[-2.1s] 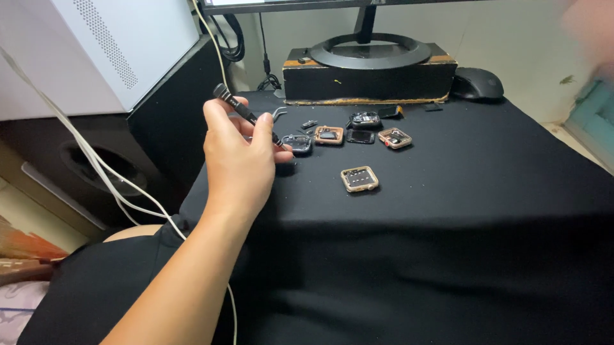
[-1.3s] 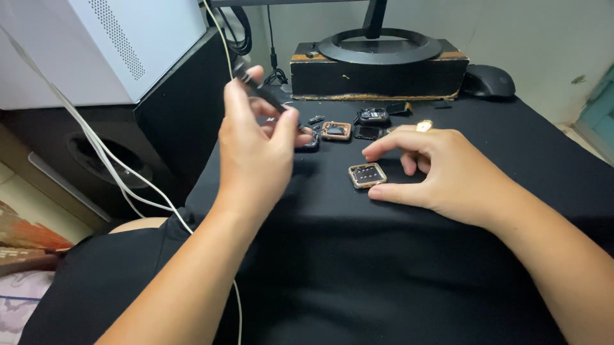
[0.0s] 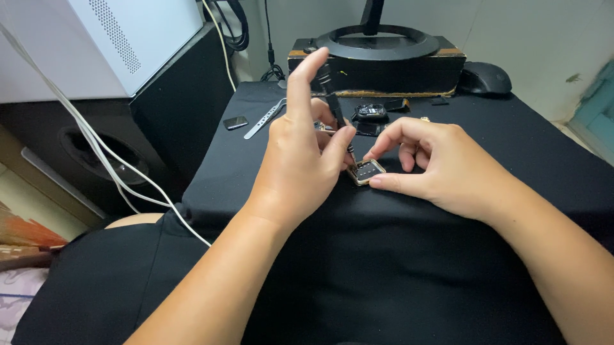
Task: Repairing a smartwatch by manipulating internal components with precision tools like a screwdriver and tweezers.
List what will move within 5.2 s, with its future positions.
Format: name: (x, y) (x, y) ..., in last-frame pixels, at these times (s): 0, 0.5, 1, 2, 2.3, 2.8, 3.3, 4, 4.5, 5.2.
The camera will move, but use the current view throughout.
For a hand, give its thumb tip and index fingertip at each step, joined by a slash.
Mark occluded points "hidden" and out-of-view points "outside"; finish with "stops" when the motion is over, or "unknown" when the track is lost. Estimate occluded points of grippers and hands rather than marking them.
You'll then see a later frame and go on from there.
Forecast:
black precision screwdriver: (337, 112) (350, 111) (348, 112) stops
left hand: (348, 131)/(324, 53) (360, 136)/(350, 50) (353, 128)/(346, 51) (352, 130)/(345, 50) (352, 134)/(345, 50) (358, 133)/(343, 50) (354, 133)/(341, 51) stops
right hand: (373, 184)/(373, 163) (372, 185)/(373, 165) (373, 185)/(367, 167) (373, 185)/(368, 174) stops

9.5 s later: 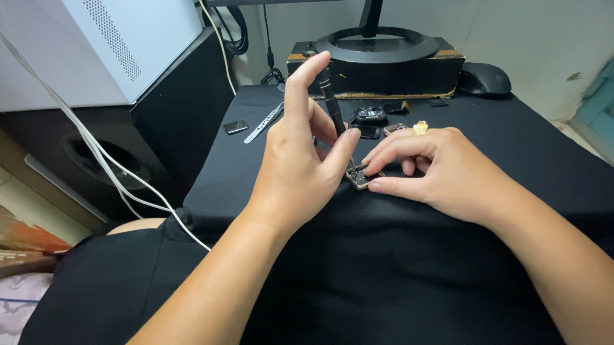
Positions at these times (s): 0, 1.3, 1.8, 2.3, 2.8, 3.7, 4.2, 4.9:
black precision screwdriver: (337, 117) (256, 114) (257, 111) (263, 101) (332, 115) (339, 116) (349, 115) (352, 116)
left hand: (353, 135)/(324, 57) (275, 117)/(256, 108) (274, 115)/(259, 107) (280, 105)/(261, 93) (345, 128)/(311, 65) (350, 132)/(325, 63) (360, 136)/(341, 59) (349, 137)/(344, 57)
right hand: (370, 187)/(366, 179) (370, 189)/(366, 179) (370, 188)/(366, 180) (370, 187)/(365, 169) (372, 188)/(371, 168) stops

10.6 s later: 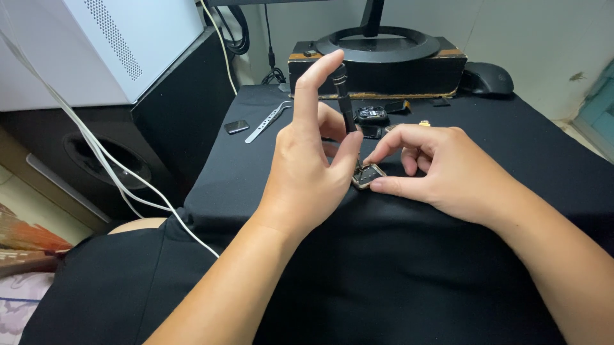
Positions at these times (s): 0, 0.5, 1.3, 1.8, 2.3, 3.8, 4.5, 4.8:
black precision screwdriver: (348, 115) (346, 114) (321, 112) (243, 111) (240, 108) (367, 112) (355, 113) (355, 113)
left hand: (355, 137)/(336, 56) (351, 137)/(334, 55) (337, 122)/(286, 56) (259, 116)/(240, 101) (256, 111)/(236, 99) (365, 131)/(373, 48) (363, 130)/(352, 51) (360, 129)/(349, 52)

